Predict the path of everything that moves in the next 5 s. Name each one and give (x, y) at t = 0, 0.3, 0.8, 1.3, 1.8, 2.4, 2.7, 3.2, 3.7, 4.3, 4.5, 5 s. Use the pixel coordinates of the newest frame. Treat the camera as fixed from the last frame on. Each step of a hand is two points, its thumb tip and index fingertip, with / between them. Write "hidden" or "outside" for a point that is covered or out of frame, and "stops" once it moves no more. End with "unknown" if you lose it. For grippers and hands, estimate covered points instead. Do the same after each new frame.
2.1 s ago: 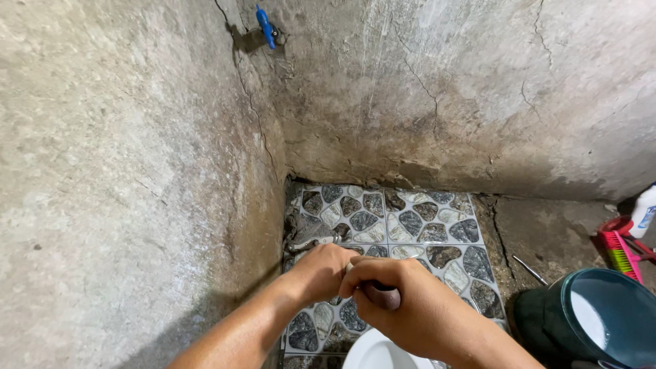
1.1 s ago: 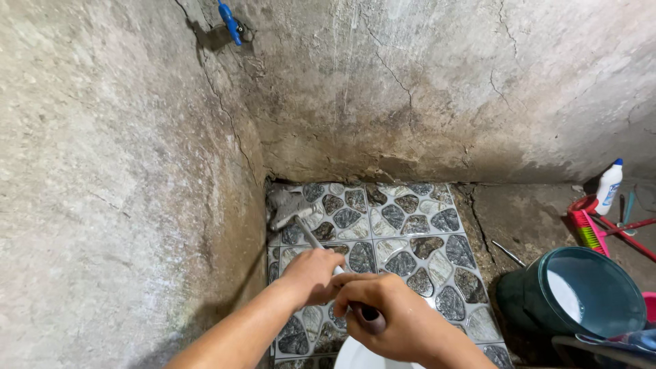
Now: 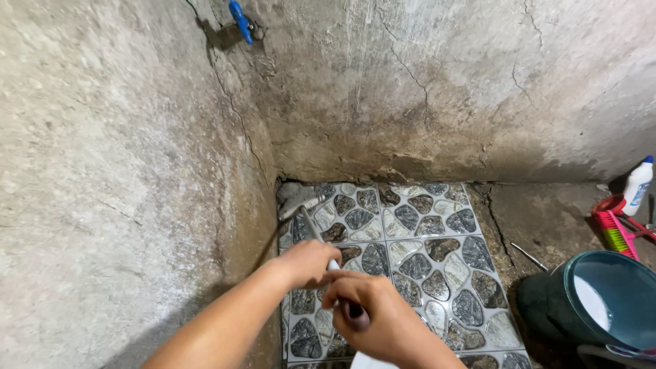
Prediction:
mop with gray handle and brown grip: (313, 228) (318, 264) (310, 210) (320, 252) (320, 248) (326, 238) (363, 272) (356, 223) (362, 251) (356, 226) (356, 204) (343, 232)
left hand: (334, 276)/(334, 265) (354, 325)/(355, 313) (334, 256)/(336, 257) (349, 313)/(338, 306) (343, 305)/(342, 299) (354, 273)/(351, 279) (390, 334)/(387, 320) (376, 243)/(371, 255) (390, 307)/(381, 296) (375, 280)/(372, 272) (386, 240)/(383, 239) (384, 280)/(378, 267)
right hand: (339, 313)/(332, 309) outside/(339, 347) (329, 275)/(325, 271) (342, 342)/(338, 336) (340, 327)/(334, 320) (339, 300)/(338, 294) (384, 349)/(381, 342) (370, 285)/(369, 276) (388, 317)/(383, 305) (371, 292)/(370, 281) (377, 243)/(375, 236) (397, 319)/(378, 310)

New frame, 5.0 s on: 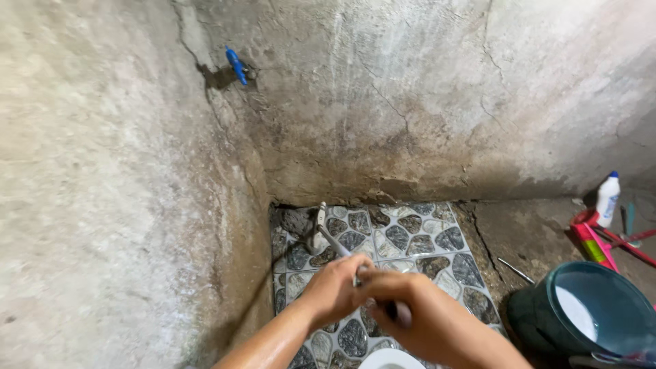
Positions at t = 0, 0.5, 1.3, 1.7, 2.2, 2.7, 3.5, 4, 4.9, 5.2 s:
mop with gray handle and brown grip: (334, 244) (303, 257) (298, 220) (303, 248) (327, 251) (335, 224) (361, 243) (369, 247) stops
left hand: (374, 289)/(369, 278) (342, 285)/(331, 289) (308, 246)/(313, 238) (326, 288)/(321, 290) (347, 303)/(342, 293) (357, 263)/(353, 257) (355, 291)/(364, 275) (374, 281)/(383, 272) (364, 285)/(378, 261) (374, 285)/(379, 273)
right hand: (385, 322)/(368, 315) (299, 342)/(300, 319) (291, 280)/(286, 274) (305, 324)/(308, 322) (332, 324)/(330, 318) (342, 269)/(342, 265) (362, 297)/(363, 287) (381, 286)/(379, 279) (365, 289)/(371, 277) (373, 289)/(374, 280)

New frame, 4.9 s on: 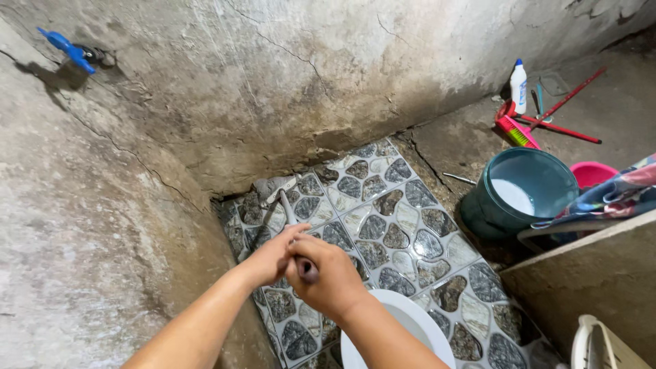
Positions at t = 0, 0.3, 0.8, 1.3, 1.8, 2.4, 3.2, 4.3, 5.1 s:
mop with gray handle and brown grip: (288, 209) (287, 214) (342, 270) (317, 203) (326, 214) (356, 241) (350, 218) (345, 185) (353, 201)
left hand: (305, 255)/(314, 225) (312, 253)/(314, 238) (379, 338)/(376, 314) (337, 253)/(334, 244) (350, 258)/(348, 251) (385, 311)/(379, 298) (384, 268)/(375, 256) (371, 207)/(368, 210) (373, 268)/(375, 249)
right hand: (288, 265)/(290, 250) (294, 263)/(292, 252) outside/(359, 351) (321, 262)/(322, 251) (345, 274)/(344, 266) (379, 342)/(374, 330) (378, 293)/(377, 282) (365, 231)/(362, 224) (374, 282)/(371, 268)

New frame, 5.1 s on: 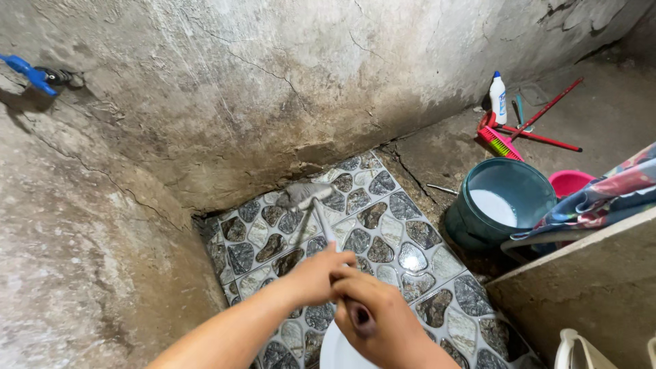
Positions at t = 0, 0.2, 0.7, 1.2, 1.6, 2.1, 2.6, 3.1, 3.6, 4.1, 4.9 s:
mop with gray handle and brown grip: (324, 221) (315, 200) (333, 255) (321, 207) (317, 207) (301, 257) (280, 220) (282, 255) (286, 224) (337, 247) (328, 209)
left hand: (348, 291)/(351, 270) (338, 248)/(350, 236) (372, 318)/(372, 296) (333, 265)/(345, 246) (348, 213)/(360, 217) (340, 302)/(327, 293) (295, 268)/(296, 247) (314, 317)/(309, 289) (311, 276)/(309, 263) (373, 302)/(374, 287) (347, 282)/(351, 253)
right hand: (342, 310)/(340, 296) (337, 248)/(332, 240) (371, 351)/(363, 338) (336, 272)/(334, 258) (340, 223)/(345, 215) outside (276, 320)/(253, 310) outside (295, 327)/(286, 321) (380, 356)/(375, 350) (347, 298)/(339, 285)

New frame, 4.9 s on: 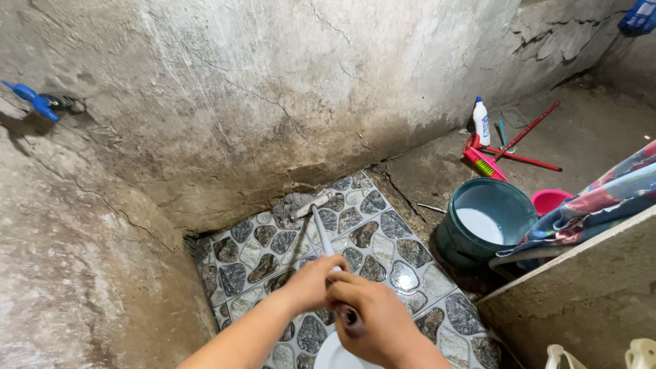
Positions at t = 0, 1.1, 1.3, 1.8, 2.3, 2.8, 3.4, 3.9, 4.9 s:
mop with gray handle and brown grip: (322, 232) (351, 208) (359, 228) (383, 257) (361, 200) (401, 253) (381, 203) (415, 258) (390, 232)
left hand: (341, 303)/(344, 274) (368, 263)/(368, 246) (385, 291)/(382, 272) (416, 333)/(416, 317) (366, 254)/(370, 234) (414, 322)/(413, 302) (381, 239)/(384, 234) (419, 314)/(416, 289) (403, 276)/(405, 261)
right hand: (341, 319)/(333, 306) (357, 265)/(363, 262) (373, 308)/(378, 302) (405, 364)/(414, 362) (366, 250)/(372, 248) (410, 343)/(418, 335) (376, 249)/(383, 248) (406, 313)/(413, 315) (397, 278)/(401, 273)

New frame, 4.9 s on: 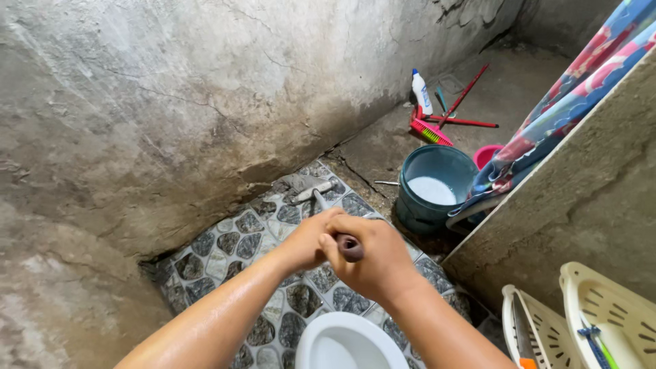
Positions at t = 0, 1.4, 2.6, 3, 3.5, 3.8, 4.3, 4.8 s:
mop with gray handle and brown grip: (321, 201) (358, 239) (318, 198) (343, 267) (352, 221) (347, 204) (320, 299) (344, 232)
left hand: (347, 243)/(348, 228) (355, 253)/(364, 233) (330, 211)/(337, 202) (346, 282)/(364, 258) (365, 237)/(363, 225) (362, 205)/(363, 201) (347, 298)/(361, 283) (356, 245)/(359, 243)
right hand: (325, 243)/(329, 237) (329, 255)/(337, 241) (296, 194)/(300, 191) (300, 290)/(319, 276) (335, 220)/(337, 221) (330, 199)/(334, 197) (285, 305)/(295, 301) (314, 220)/(328, 242)

